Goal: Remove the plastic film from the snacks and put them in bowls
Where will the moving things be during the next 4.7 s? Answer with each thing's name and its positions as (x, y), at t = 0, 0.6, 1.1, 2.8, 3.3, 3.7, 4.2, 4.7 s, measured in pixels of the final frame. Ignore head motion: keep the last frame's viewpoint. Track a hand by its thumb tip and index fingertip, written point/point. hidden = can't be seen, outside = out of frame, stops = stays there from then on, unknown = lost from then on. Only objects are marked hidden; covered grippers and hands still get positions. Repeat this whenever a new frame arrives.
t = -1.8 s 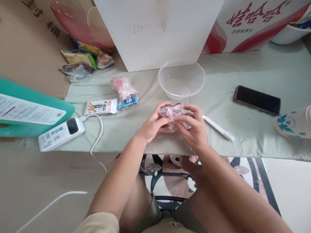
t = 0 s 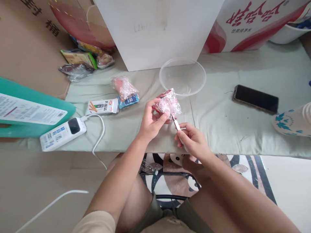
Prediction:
red snack packets: (167, 106) (158, 105) (175, 108) (107, 89) (135, 87) (157, 94) (179, 108) (173, 110)
clear plastic film: (169, 104) (160, 104) (178, 107) (107, 86) (136, 84) (158, 91) (181, 106) (176, 108)
white utility knife: (178, 127) (197, 112) (203, 117) (203, 117) (203, 117) (203, 117) (206, 114) (213, 114)
paper bowl with blue pattern: hidden hidden hidden (157, 102) (180, 87) (174, 79) stops
clear plastic bowl: (183, 78) (183, 78) (183, 78) (183, 78) (183, 78) (214, 70) (215, 84) (215, 84)
left hand: (169, 114)/(160, 101) (159, 110)/(151, 97) (176, 114)/(167, 100) (100, 89)/(88, 84) (136, 89)/(122, 82) (157, 96)/(148, 87) (181, 115)/(172, 101) (175, 124)/(168, 106)
right hand: (175, 131)/(175, 131) (198, 114)/(199, 110) (218, 117)/(216, 113) (163, 112)/(165, 108) (176, 97)/(166, 92) (213, 90)/(212, 83) (208, 119)/(206, 116) (211, 123)/(208, 127)

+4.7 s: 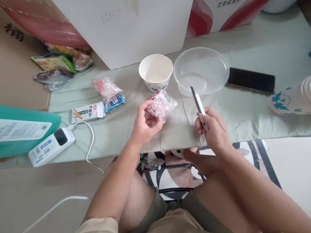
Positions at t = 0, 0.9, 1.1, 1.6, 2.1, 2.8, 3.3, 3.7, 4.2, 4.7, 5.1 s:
red snack packets: (158, 107) (151, 104) (147, 113) (160, 121) (173, 115) (172, 113) (167, 118) (170, 118) (164, 122) (163, 119) (160, 123)
clear plastic film: (161, 105) (155, 104) (147, 112) (155, 115) (163, 116) (177, 112) (170, 118) (172, 119) (157, 124) (158, 123) (160, 117)
white utility knife: (199, 107) (192, 111) (197, 108) (202, 110) stops
left hand: (162, 121)/(152, 103) (157, 116)/(141, 102) (154, 118)/(144, 106) (149, 109)/(144, 116) (133, 114)/(132, 112) (144, 114)/(145, 117) (155, 118)/(154, 124) (158, 119)/(155, 114) (144, 103)/(143, 108) (142, 95)/(139, 106) (141, 91)/(142, 105)
right hand: (199, 115)/(197, 120) (196, 116)/(193, 115) (201, 113)/(199, 110) (171, 138)/(167, 132) (203, 118)/(194, 113) (222, 108)/(215, 108) (183, 122)/(171, 116) (183, 123)/(179, 129) (183, 129)/(182, 135) (189, 120)/(177, 119) (173, 125)/(160, 119)

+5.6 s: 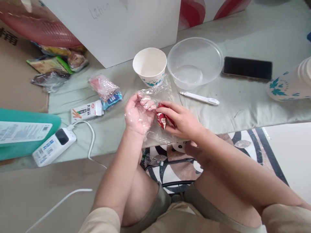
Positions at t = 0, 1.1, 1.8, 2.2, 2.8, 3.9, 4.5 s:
red snack packets: (164, 117) (194, 67) stops
clear plastic film: (153, 111) (151, 127) (162, 126) (163, 114) (161, 111) (166, 111) (167, 113)
left hand: (140, 86)/(141, 102) (133, 100)/(130, 107) (129, 93)/(133, 99) (136, 94)/(136, 100) (140, 106)/(139, 105) (128, 99)/(126, 99) (120, 97)/(126, 100)
right hand: (163, 122)/(154, 110) (189, 99)/(192, 84) (187, 99)/(187, 104) (198, 93)/(202, 92) (196, 94)/(195, 93) (200, 99)/(206, 93) (218, 97)/(217, 92)

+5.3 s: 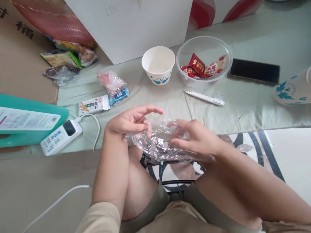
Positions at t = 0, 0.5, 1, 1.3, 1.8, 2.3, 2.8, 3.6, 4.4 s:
clear plastic film: (165, 139) (176, 105) (175, 112) (178, 113) (172, 108) (169, 110) (170, 120) (176, 117) (175, 111)
left hand: (150, 132)/(160, 114) (171, 115)/(174, 108) (168, 118)/(168, 105) (163, 114)/(162, 113) (147, 91)/(156, 110) (158, 107)/(156, 103) (160, 114)/(155, 99) (156, 107)/(157, 110) (176, 115)/(176, 106)
right hand: (171, 139)/(169, 130) (181, 110)/(183, 110) (183, 110)/(180, 106) (190, 110)/(185, 116) (192, 114)/(188, 125) (183, 123)/(177, 119) (180, 120)/(184, 99) (190, 113)/(185, 119) (182, 112)/(184, 108)

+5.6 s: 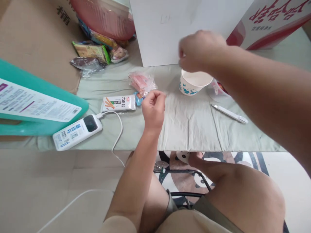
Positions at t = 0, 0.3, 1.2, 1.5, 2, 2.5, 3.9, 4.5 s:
white utility knife: (230, 114) (230, 114) (230, 114) (230, 114) (230, 114) (224, 116) (214, 120) (204, 125)
pink snack packets: (141, 83) (137, 82) (190, 123) (198, 121) (195, 114) (184, 105) (195, 110) (194, 108)
clear plastic film: (144, 83) (136, 81) (190, 124) (198, 121) (196, 111) (184, 103) (195, 107) (194, 105)
left hand: (162, 95)/(162, 101) (136, 91)/(136, 100) (198, 110)/(185, 99) (206, 112)/(198, 109) (204, 127)/(199, 117) (193, 107)/(184, 104) (203, 116)/(197, 117) (196, 114)/(194, 116)

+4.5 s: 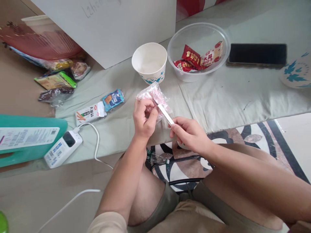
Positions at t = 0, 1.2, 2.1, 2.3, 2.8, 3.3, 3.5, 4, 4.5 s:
white utility knife: (167, 116) (191, 98) (203, 100) stops
pink snack packets: (155, 100) (156, 103) (160, 108) (161, 109) (172, 108) (171, 109) (171, 107) (169, 109) (173, 103)
clear plastic film: (155, 98) (159, 104) (160, 107) (161, 109) (172, 98) (175, 94) (173, 96) (160, 111) (158, 116)
left hand: (156, 107)/(155, 110) (158, 110)/(147, 96) (138, 98)/(131, 94) (143, 97)/(136, 96) (139, 97)/(125, 93) (156, 107)/(154, 101) (152, 102)/(148, 100) (150, 108)/(146, 119) (143, 109)/(146, 110)
right hand: (169, 126)/(170, 132) (196, 103)/(193, 95) (192, 110)/(187, 106) (188, 106)/(186, 108) (215, 74)/(209, 69) (181, 106)/(178, 107) (177, 118)/(172, 119) (170, 116)/(166, 99) (174, 114)/(169, 93)

